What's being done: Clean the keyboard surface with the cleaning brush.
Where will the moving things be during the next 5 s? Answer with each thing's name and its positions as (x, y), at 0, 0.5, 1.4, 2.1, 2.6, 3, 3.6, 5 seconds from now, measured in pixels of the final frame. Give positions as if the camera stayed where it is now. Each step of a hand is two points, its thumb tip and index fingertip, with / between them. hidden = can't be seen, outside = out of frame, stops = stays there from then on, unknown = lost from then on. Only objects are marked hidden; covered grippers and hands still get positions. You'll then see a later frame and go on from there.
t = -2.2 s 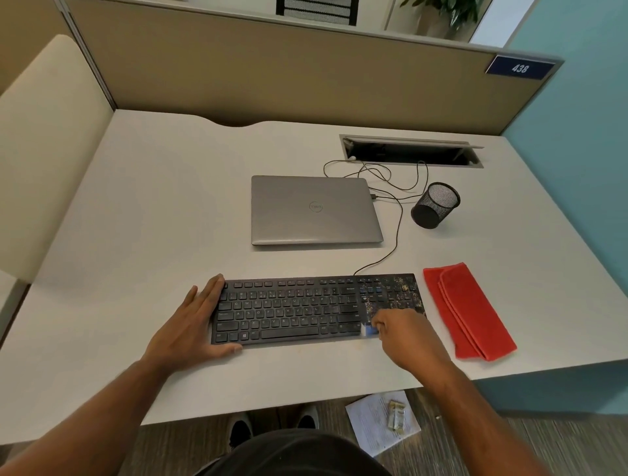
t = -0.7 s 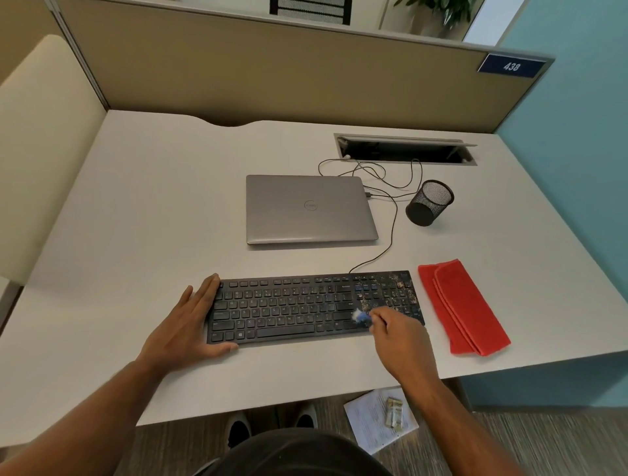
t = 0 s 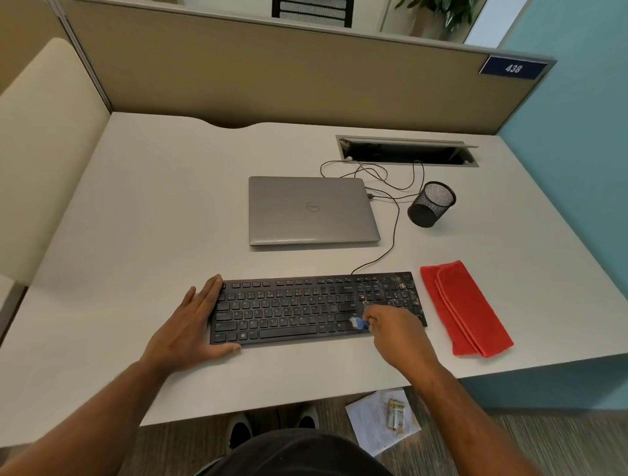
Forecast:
small blue cleaning brush: (362, 323) (366, 317) (355, 334) (365, 326) (408, 300) (386, 270) (368, 273) (375, 271)
left hand: (243, 345)/(219, 275) (242, 346)/(218, 275) (241, 347)/(219, 276) (257, 318)/(233, 273) (352, 332)/(326, 263) (356, 306)/(322, 266) (354, 338)/(332, 265) (352, 335)/(331, 266)
right hand: (379, 327)/(363, 319) (379, 321)/(369, 316) (366, 325)/(363, 331) (372, 325)/(373, 325) (413, 296)/(416, 291) (382, 267)/(381, 260) (371, 269)/(366, 259) (379, 264)/(377, 266)

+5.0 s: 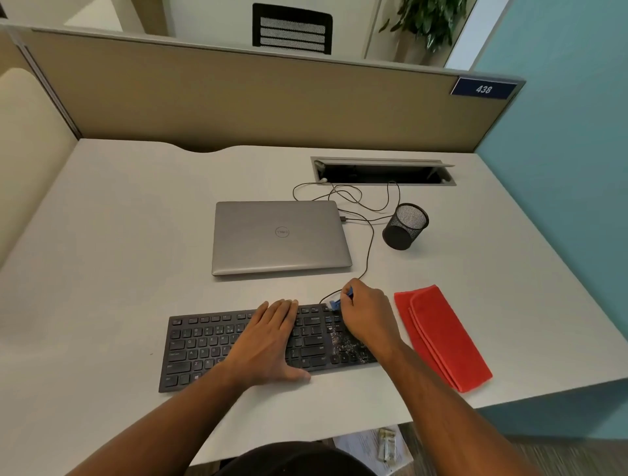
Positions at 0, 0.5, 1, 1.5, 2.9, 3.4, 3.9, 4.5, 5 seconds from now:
small blue cleaning brush: (341, 301) (349, 297) (342, 303) (358, 309) (364, 307) (369, 303) (384, 298) (405, 300) (391, 302)
right hand: (345, 294)/(343, 296) (355, 287)/(352, 290) (348, 289)/(345, 295) (366, 299)/(362, 302) (376, 296)/(372, 300) (378, 292)/(376, 297) (396, 290)/(391, 294) (416, 294)/(411, 303) (402, 296)/(396, 299)

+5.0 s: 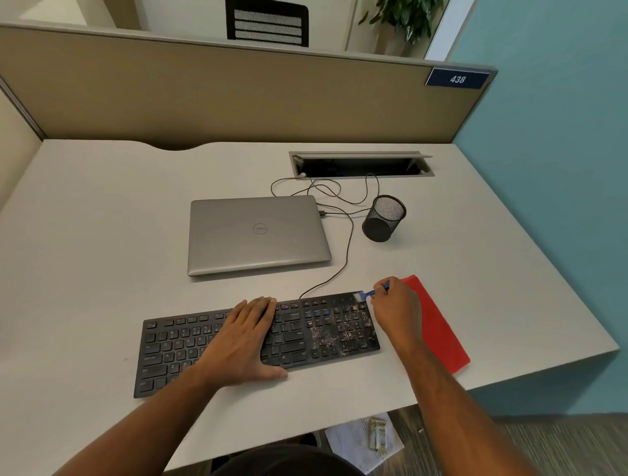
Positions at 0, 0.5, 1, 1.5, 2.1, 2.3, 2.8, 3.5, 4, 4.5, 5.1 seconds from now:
small blue cleaning brush: (370, 293) (337, 312) (332, 309) (330, 301) (327, 323) (323, 304) (317, 322) (312, 319) (306, 318) (305, 320) (319, 325)
right hand: (380, 288)/(374, 291) (347, 296)/(344, 303) (340, 302)/(336, 308) (338, 296)/(333, 299) (330, 306)/(330, 307) (329, 299)/(326, 304) (322, 311)/(320, 313) (324, 319)/(313, 310) (318, 319)/(308, 310) (316, 316)/(307, 311) (333, 323)/(318, 318)

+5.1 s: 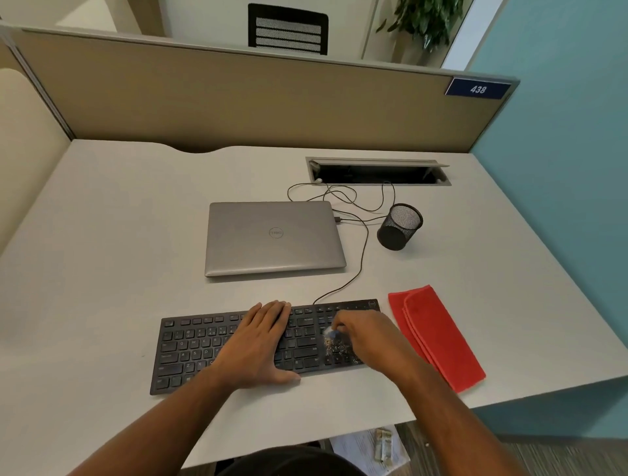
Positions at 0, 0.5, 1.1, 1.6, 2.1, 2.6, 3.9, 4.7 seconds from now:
small blue cleaning brush: (333, 332) (345, 317) (320, 334) (318, 337) (323, 341) (338, 341) (332, 352) (331, 340)
right hand: (348, 330)/(332, 324) (358, 311)/(347, 312) (333, 334)/(318, 327) (329, 332)/(320, 331) (334, 336)/(326, 335) (349, 335)/(340, 335) (347, 353)/(329, 345) (351, 346)/(332, 343)

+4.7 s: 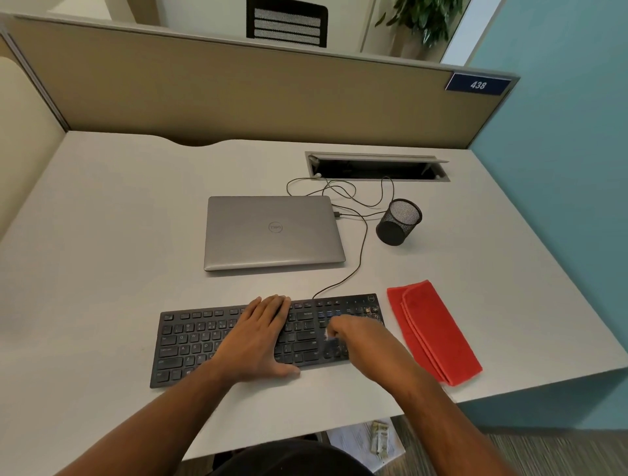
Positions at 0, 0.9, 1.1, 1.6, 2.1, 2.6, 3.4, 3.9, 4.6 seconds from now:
small blue cleaning brush: (331, 334) (331, 370) (331, 340) (353, 343) (349, 330) (346, 349) (356, 344) (349, 357) (336, 356)
right hand: (351, 340)/(332, 337) (349, 369)/(326, 366) (349, 354)/(329, 339) (370, 346)/(353, 337) (359, 327)/(352, 328) (356, 332)/(351, 339) (366, 342)/(360, 344) (353, 346)/(351, 347) (338, 351)/(337, 351)

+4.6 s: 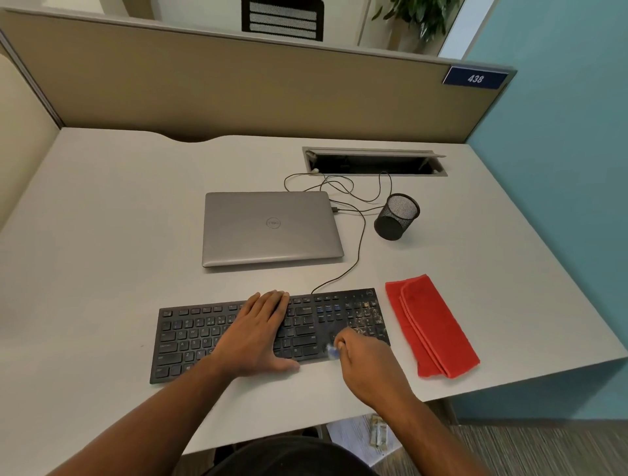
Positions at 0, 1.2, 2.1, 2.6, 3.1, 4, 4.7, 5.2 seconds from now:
small blue cleaning brush: (335, 349) (345, 366) (322, 362) (324, 355) (318, 357) (341, 335) (322, 353) (349, 350)
right hand: (337, 345)/(336, 345) (350, 361)/(343, 355) (332, 394)/(321, 367) (337, 383)/(326, 360) (331, 390)/(319, 364) (348, 341)/(343, 337) (333, 359)/(325, 349) (356, 355)/(351, 351)

